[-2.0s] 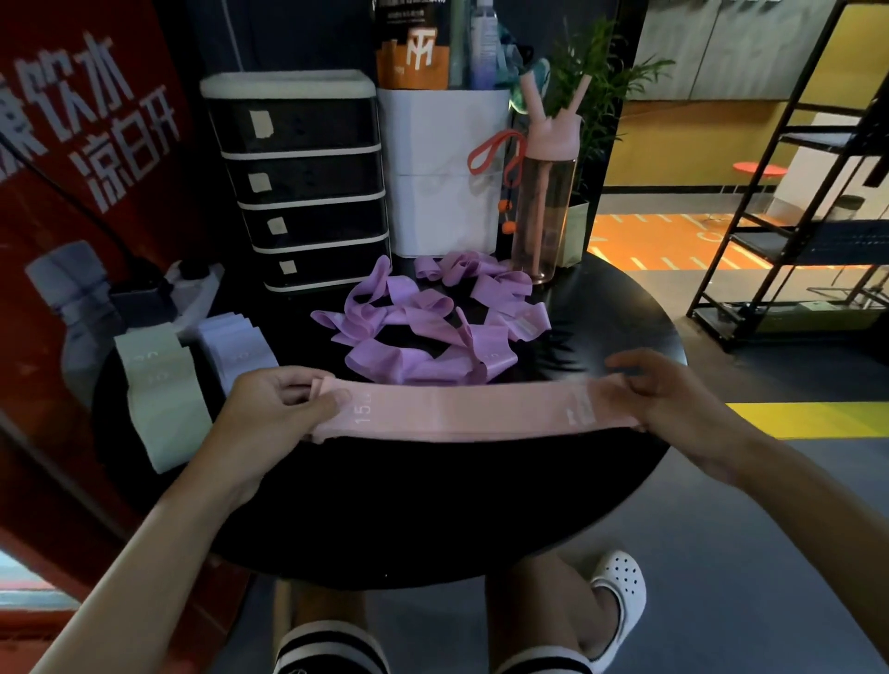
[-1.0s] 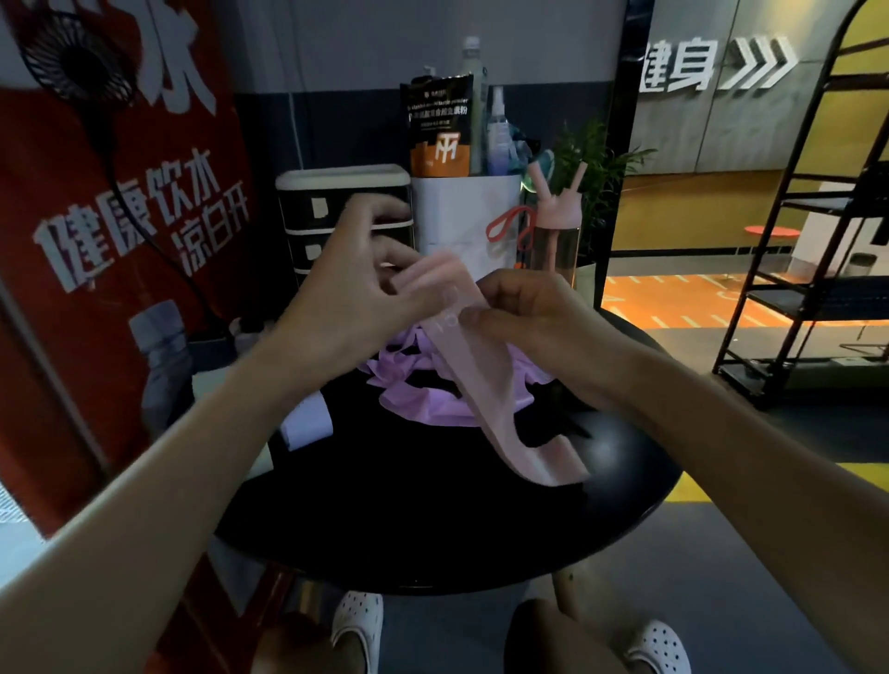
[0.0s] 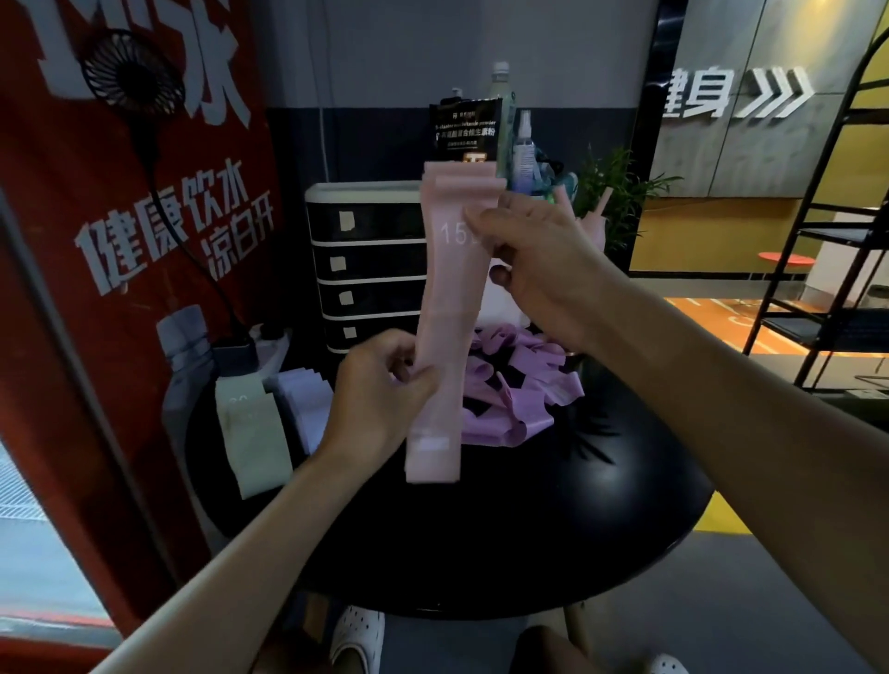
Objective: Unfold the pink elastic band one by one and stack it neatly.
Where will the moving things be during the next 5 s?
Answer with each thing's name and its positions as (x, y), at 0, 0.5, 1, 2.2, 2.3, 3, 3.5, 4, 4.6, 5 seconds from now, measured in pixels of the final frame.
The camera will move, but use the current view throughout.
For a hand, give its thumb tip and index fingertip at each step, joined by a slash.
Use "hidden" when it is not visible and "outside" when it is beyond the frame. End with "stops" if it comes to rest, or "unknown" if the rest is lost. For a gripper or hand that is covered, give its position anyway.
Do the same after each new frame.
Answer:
stack of pink elastic bands: (447, 327) (508, 500) (518, 551) (470, 525) (475, 525) (467, 522) (469, 477) (481, 474) stops
left hand: (434, 372)/(438, 362) (494, 523)/(485, 529) (441, 479)/(435, 447) (439, 477)/(447, 458) (445, 481)/(442, 473) (439, 478)/(444, 458) (432, 467)/(433, 419) (455, 494)/(457, 439) (444, 490)/(449, 445) (439, 495)/(442, 441)
right hand: (463, 220)/(452, 220) (528, 370)/(508, 371) (513, 440)/(493, 442) (488, 534)/(517, 548) (487, 538)/(516, 551) (485, 544)/(502, 520) (505, 499)/(510, 471) (505, 487)/(506, 438) (526, 479)/(521, 454) (522, 486)/(519, 454)

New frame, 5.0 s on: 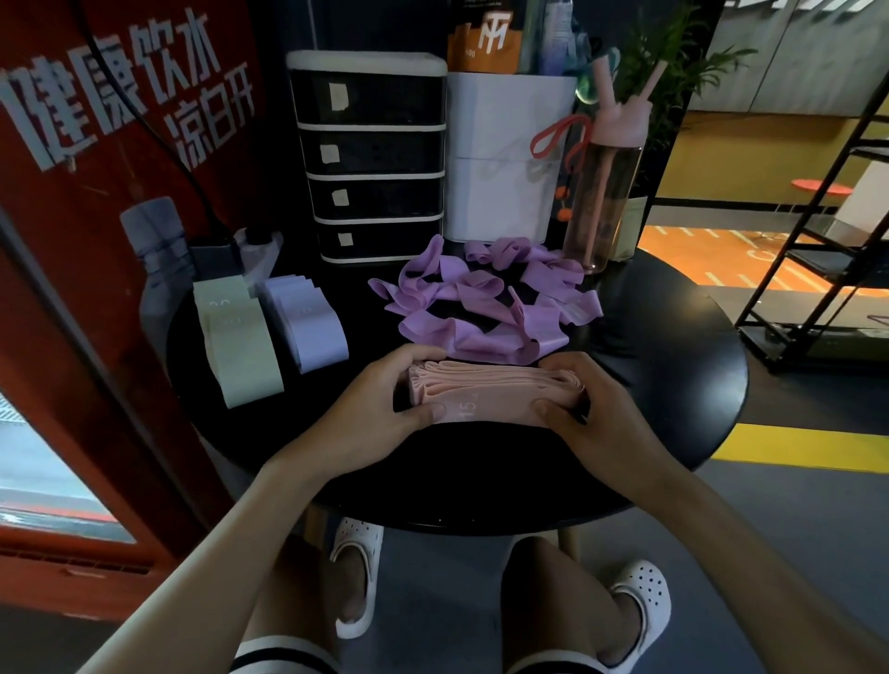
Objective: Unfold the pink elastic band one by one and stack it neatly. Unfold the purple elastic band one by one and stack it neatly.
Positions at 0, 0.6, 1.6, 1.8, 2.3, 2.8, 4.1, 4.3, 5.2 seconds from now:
stack of pink elastic bands: (495, 395) (394, 270) (352, 289) stops
purple elastic band: hidden hidden hidden hidden hidden (408, 291) (413, 231) (432, 238) (548, 400)
left hand: (442, 410)/(447, 354) (368, 230)/(362, 215) (343, 275)/(344, 265) (346, 282)/(351, 263) (344, 279)/(346, 268) (380, 274)/(375, 278) (414, 162)/(416, 144) (419, 143)/(428, 159) (566, 332)/(579, 336)
right hand: (534, 404)/(533, 370) (411, 316)/(429, 295) (369, 325)/(365, 311) (369, 325)/(363, 313) (375, 328)/(368, 314) (407, 314)/(413, 317) (413, 205)/(426, 176) (438, 176)/(432, 177) (652, 333)/(629, 292)

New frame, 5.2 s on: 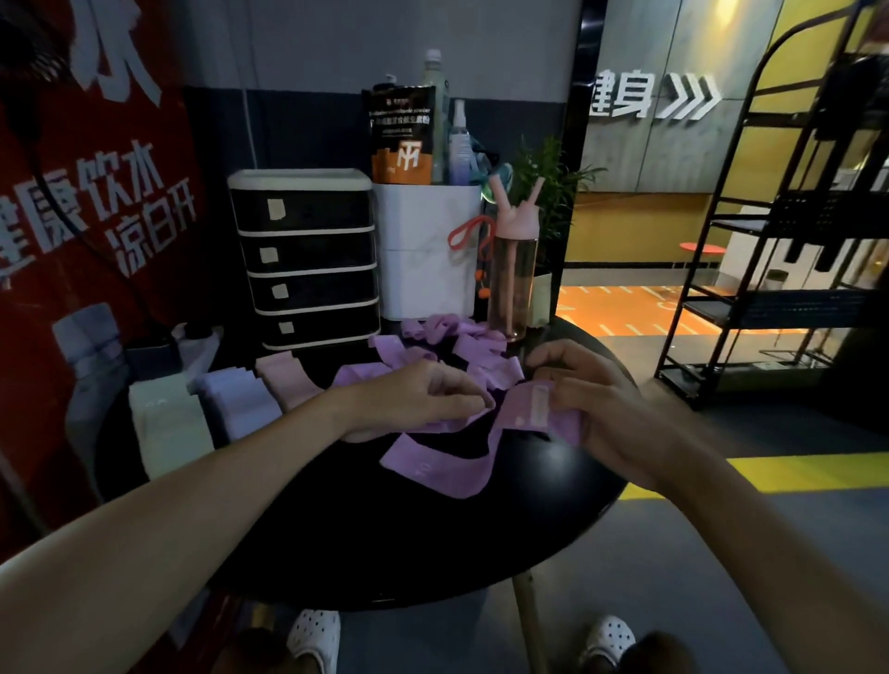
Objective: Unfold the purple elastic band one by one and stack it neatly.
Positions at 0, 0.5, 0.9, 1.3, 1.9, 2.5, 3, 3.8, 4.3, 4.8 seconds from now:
purple elastic band: (472, 466) (496, 449) (462, 456) (471, 477) (465, 479) stops
purple elastic band: hidden hidden (424, 417) (424, 417) (424, 417) (445, 417) (455, 408) (446, 389) (482, 335) (458, 333)
left hand: (481, 403)/(494, 406) (488, 441)/(463, 465) (400, 449)/(403, 441) (377, 474)/(384, 460) (394, 493)/(394, 491) (464, 381)/(460, 375) (467, 367)/(464, 374) (478, 324)/(476, 331) (474, 234)/(483, 237) (421, 189)/(429, 195)
right hand: (540, 401)/(522, 368) (592, 427)/(578, 386) (588, 430)/(580, 413) (584, 440)/(581, 429) (539, 466)/(533, 463) (493, 446)/(495, 436) (495, 442)/(497, 433) (501, 436)/(502, 439) (469, 330)/(477, 303) (462, 379)/(454, 367)

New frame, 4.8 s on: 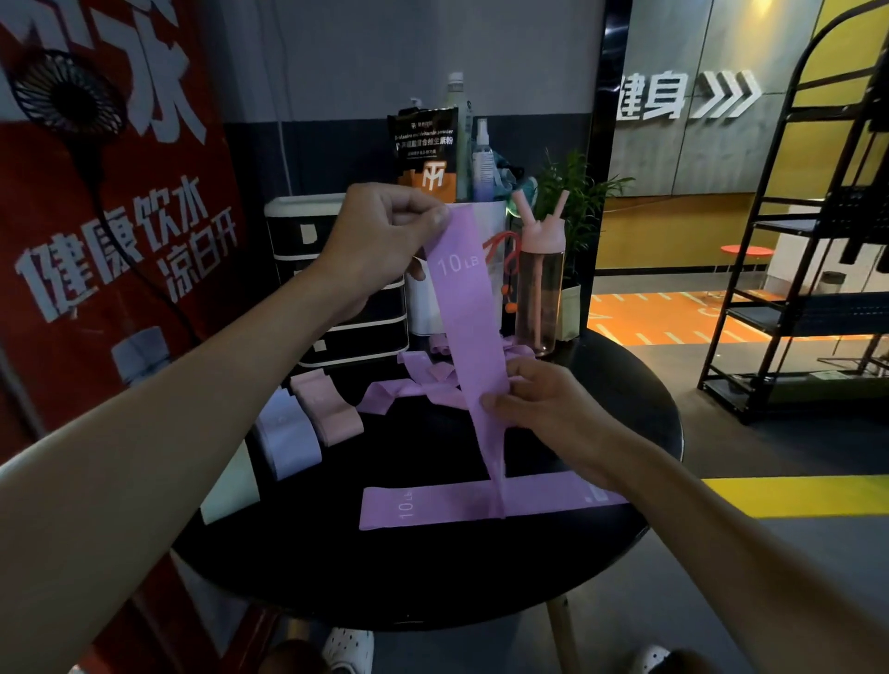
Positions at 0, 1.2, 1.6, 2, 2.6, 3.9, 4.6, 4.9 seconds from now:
purple elastic band: (479, 354) (495, 490) (493, 501) (496, 502) (490, 476) stops
purple elastic band: hidden (463, 403) (463, 403) (463, 403) (463, 403) (446, 398) (482, 429) (497, 424)
left hand: (440, 214)/(449, 219) (362, 476)/(372, 474) (367, 499)/(378, 494) (377, 502)/(369, 487) (376, 469)/(367, 451) (454, 473)/(452, 465) (463, 444)/(467, 447) (488, 444)/(494, 444)
right hand: (486, 398)/(477, 386) (615, 472)/(619, 446) (616, 475)/(618, 456) (617, 473)/(623, 466) (611, 449)/(613, 433) (483, 405)/(474, 389) (526, 445)/(511, 420) (538, 435)/(520, 427)

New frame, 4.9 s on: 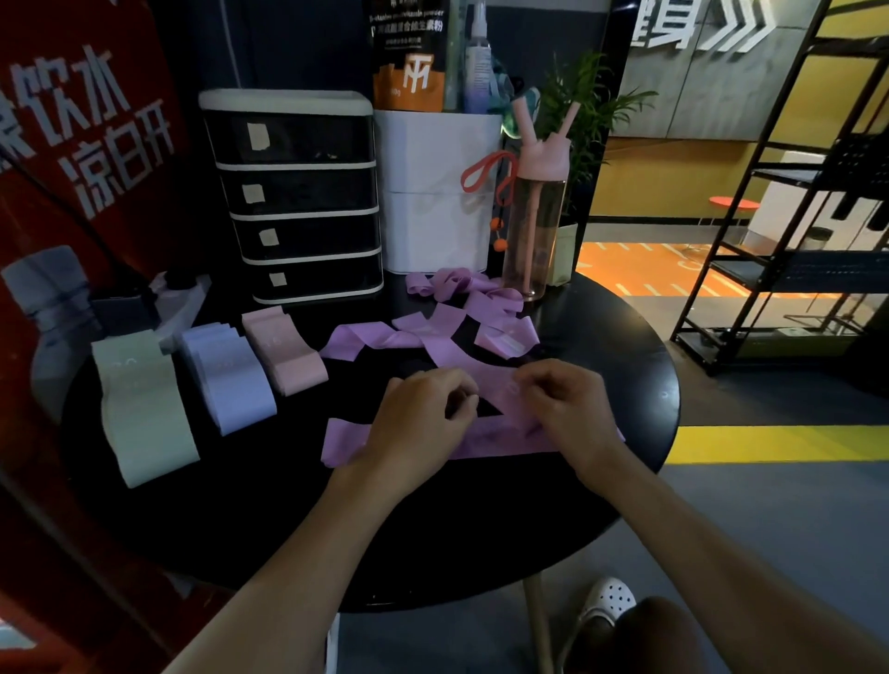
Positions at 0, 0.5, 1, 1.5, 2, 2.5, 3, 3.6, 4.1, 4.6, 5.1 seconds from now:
purple elastic band: (486, 378) (456, 375) (432, 369) (408, 355) (425, 302) (439, 337) (472, 415) (473, 444) stops
purple elastic band: (375, 336) (375, 336) (375, 336) (375, 336) (375, 336) (375, 336) (375, 336) (375, 336) (375, 336) (375, 336) (396, 345)
left hand: (472, 398)/(479, 398) (443, 345)/(453, 346) (410, 315)/(441, 303) (373, 257)/(375, 252) (284, 148)/(285, 139) (286, 227)/(279, 219) (328, 369)/(321, 365) (344, 421)/(344, 414) (399, 471)/(397, 437) (395, 463)/(395, 450) (427, 339)/(412, 353)
right hand: (528, 390)/(510, 381) (499, 377)/(471, 362) (455, 327)/(432, 275) (437, 337)/(429, 336) (479, 346)/(487, 360) (571, 394)/(556, 387) (609, 389)/(613, 380) (614, 406)/(611, 406) (510, 427)/(502, 397) (473, 454)/(463, 429) (473, 456)/(463, 431)

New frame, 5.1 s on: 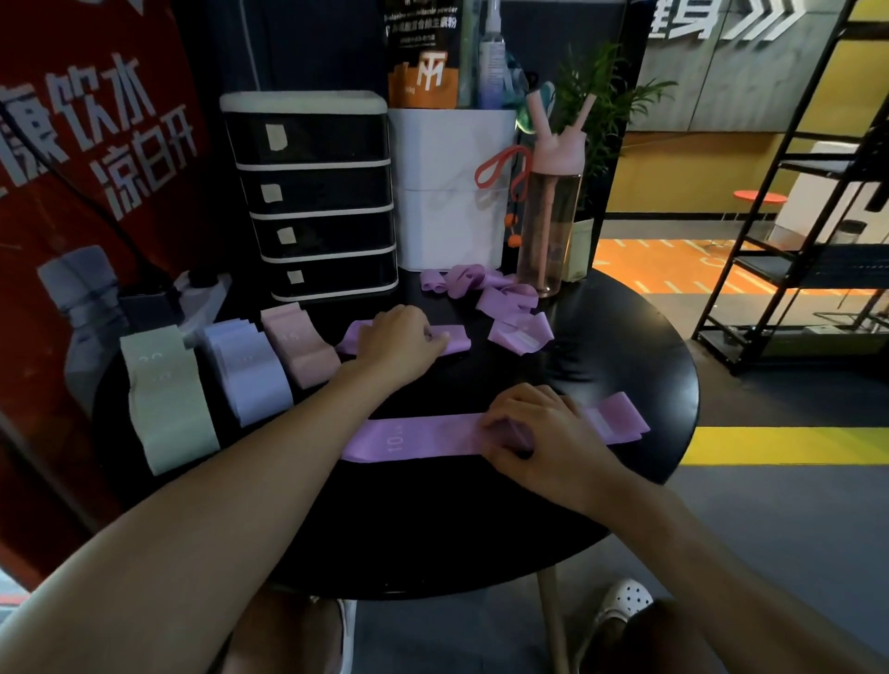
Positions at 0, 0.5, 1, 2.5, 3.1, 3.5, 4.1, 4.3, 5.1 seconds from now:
purple elastic band: (410, 338) (410, 335) (451, 332) (456, 303) (462, 327) (458, 334) (491, 393) (492, 412) (488, 434)
left hand: (441, 334)/(426, 348) (450, 344)/(430, 362) (441, 323)/(447, 317) (460, 192)/(471, 191) (412, 184)/(417, 160) (329, 233)/(321, 202) (315, 351)/(340, 342) (343, 396)/(361, 392) (357, 412)/(340, 420)
right hand: (486, 449)/(477, 425) (484, 447)/(478, 423) (500, 398)/(501, 374) (484, 139)/(498, 136) (449, 296)/(436, 277) (506, 376)/(474, 340) (625, 399)/(612, 369) (624, 390)/(626, 374) (603, 399)/(622, 392)

